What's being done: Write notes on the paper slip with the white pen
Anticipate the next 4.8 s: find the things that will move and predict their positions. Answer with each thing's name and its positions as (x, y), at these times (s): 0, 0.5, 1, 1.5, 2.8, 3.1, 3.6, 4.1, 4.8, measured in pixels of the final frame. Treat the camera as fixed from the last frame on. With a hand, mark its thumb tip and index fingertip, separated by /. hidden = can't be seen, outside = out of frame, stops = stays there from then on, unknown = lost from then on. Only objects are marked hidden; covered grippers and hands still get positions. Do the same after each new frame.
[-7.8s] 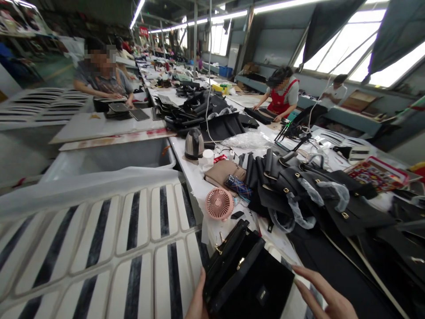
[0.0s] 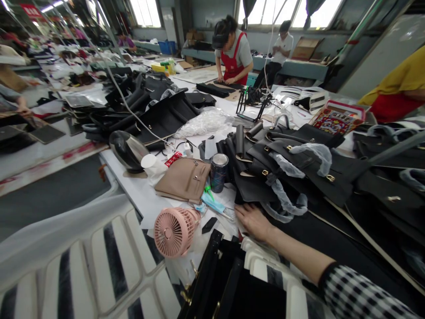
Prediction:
white pen: hidden hidden hidden hidden (254, 236) outside hidden hidden hidden
right hand: (246, 221)/(238, 216) (241, 216)/(240, 218) (249, 225)/(248, 226) (250, 237)/(249, 240) (266, 241)/(267, 245) unknown

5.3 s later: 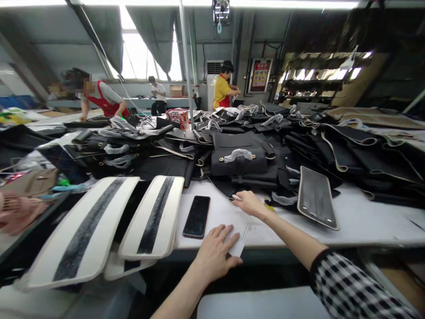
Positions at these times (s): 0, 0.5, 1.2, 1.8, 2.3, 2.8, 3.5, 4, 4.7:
paper slip: (238, 241) (241, 241) (237, 230) (240, 226) (235, 224) (236, 220) (235, 218) stops
white pen: (243, 201) (264, 258) (262, 207) (262, 209) (254, 211) (250, 211) (251, 218) (248, 220) (248, 219)
left hand: (241, 263)/(240, 236) (254, 256)/(233, 232) (246, 254)/(245, 231) (244, 250)/(246, 231) (245, 256)/(239, 229) (248, 254)/(243, 225) (240, 249)/(238, 227) stops
right hand: (235, 205)/(240, 207) (248, 249)/(248, 247) (248, 197)/(253, 204) (263, 187)/(256, 198) (258, 194)/(252, 201) (242, 210)/(241, 210) (238, 217)/(239, 219) stops

